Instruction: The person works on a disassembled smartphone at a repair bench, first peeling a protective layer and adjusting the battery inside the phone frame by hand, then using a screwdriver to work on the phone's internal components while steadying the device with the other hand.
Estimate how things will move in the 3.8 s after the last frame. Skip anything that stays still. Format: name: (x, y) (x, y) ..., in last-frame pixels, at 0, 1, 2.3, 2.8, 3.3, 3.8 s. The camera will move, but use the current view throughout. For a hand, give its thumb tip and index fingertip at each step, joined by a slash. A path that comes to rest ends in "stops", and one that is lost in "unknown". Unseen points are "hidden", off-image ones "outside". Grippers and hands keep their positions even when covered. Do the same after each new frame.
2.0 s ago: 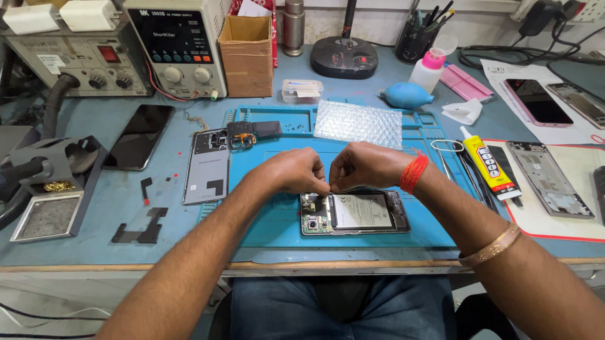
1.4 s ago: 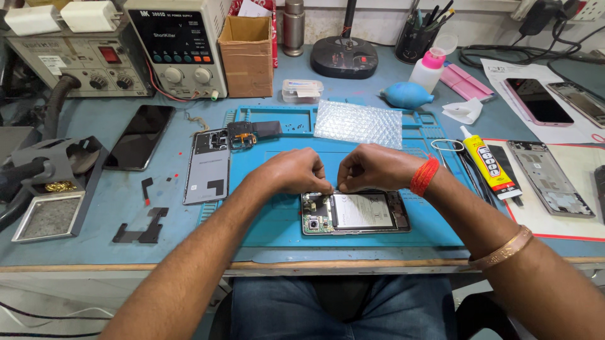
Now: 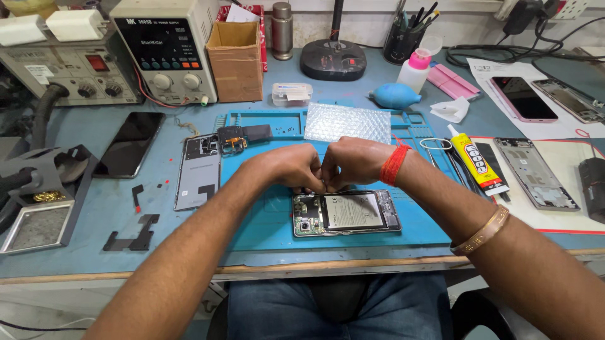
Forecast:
thin antenna cable: (326, 194) (327, 193) (350, 192) (356, 192) (364, 192) (368, 193)
left hand: (329, 196)/(318, 191) (332, 196)/(322, 191) (323, 189)/(352, 190) (324, 189)/(357, 191) (350, 233)/(362, 194) (351, 244)/(362, 192)
right hand: (336, 189)/(330, 186) (339, 191)/(335, 186) (357, 193)/(358, 189) (368, 192)/(369, 188) (366, 190)/(377, 188) (375, 189)/(378, 191)

